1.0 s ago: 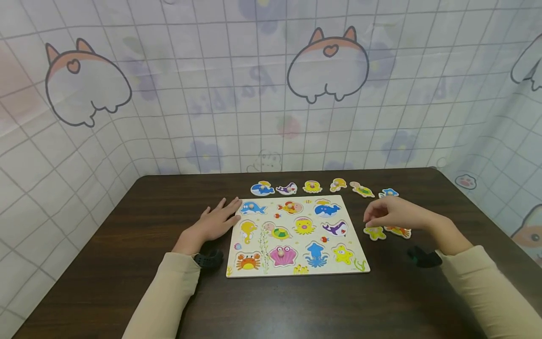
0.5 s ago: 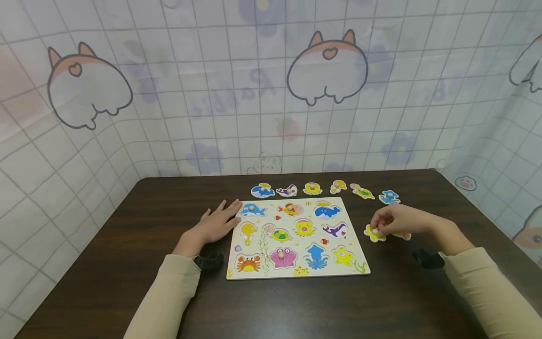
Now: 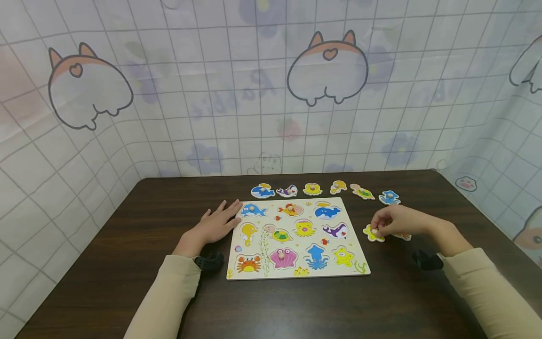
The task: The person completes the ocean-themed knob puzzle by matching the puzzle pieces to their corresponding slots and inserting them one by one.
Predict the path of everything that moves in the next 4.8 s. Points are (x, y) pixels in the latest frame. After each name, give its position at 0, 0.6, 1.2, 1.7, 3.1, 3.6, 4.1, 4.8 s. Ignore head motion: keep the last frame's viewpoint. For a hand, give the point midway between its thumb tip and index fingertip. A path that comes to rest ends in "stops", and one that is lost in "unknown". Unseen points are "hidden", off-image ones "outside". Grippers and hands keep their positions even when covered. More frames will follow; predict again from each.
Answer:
yellow starfish puzzle piece: (373, 234) (366, 229) (352, 236) (344, 249) (342, 256) stops
right hand: (369, 231) (362, 228) (349, 233) (342, 244) (340, 253) (339, 253) (353, 229) (381, 218)

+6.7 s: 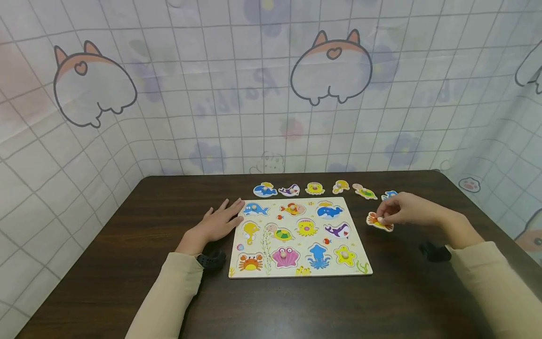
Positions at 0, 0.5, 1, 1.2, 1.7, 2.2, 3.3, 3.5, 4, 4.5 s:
orange crab puzzle piece: (379, 221) (350, 222) (317, 226) (306, 228) (278, 242) (258, 253) (250, 262) stops
right hand: (373, 220) (344, 220) (315, 224) (304, 226) (278, 239) (260, 250) (250, 259) (250, 259) (251, 254) (284, 214)

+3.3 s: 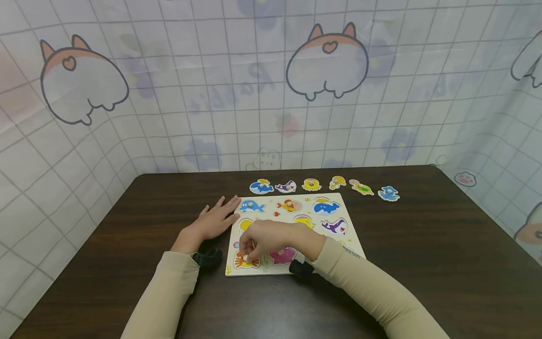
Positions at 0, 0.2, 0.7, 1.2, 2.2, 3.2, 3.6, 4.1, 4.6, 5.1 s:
blue squid puzzle piece: (389, 193) (389, 193) (389, 193) (389, 193) (389, 193) (387, 195) (387, 194) (387, 194) (375, 187) (358, 189)
right hand: (247, 257) (246, 257) (247, 252) (280, 212) (370, 168) (383, 189) (384, 192) (384, 190) (371, 184) (354, 186)

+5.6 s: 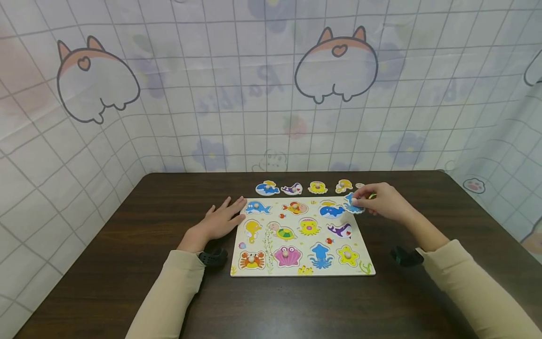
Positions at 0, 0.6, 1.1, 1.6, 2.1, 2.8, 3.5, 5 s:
blue squid puzzle piece: (354, 203) (341, 216) (329, 240) (322, 253) stops
right hand: (349, 201) (337, 214) (325, 235) (319, 246) (316, 250) (317, 251) (317, 253) (352, 180)

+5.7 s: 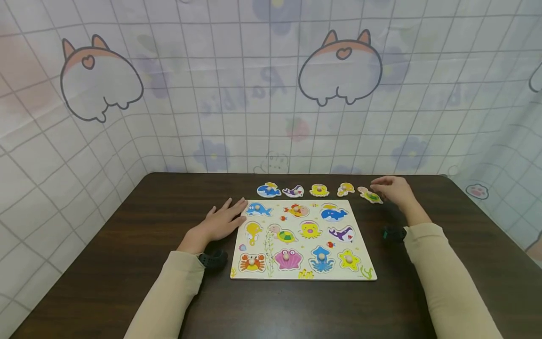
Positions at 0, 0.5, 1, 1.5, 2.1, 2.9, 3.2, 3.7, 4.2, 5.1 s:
green and pink turtle puzzle piece: (370, 195) (369, 194) (368, 194) (371, 190) (362, 188) (336, 200) (324, 205) (305, 218) (288, 228) (284, 234)
right hand: (366, 184) (365, 192) (364, 193) (366, 188) (356, 186) (330, 197) (321, 202) (302, 216) (287, 227) (280, 233)

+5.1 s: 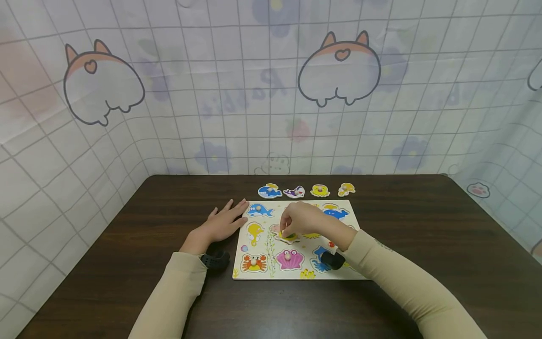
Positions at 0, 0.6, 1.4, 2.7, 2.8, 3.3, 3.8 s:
right hand: (282, 233) (282, 233) (286, 223) (339, 182) (340, 183) (341, 187) (341, 189)

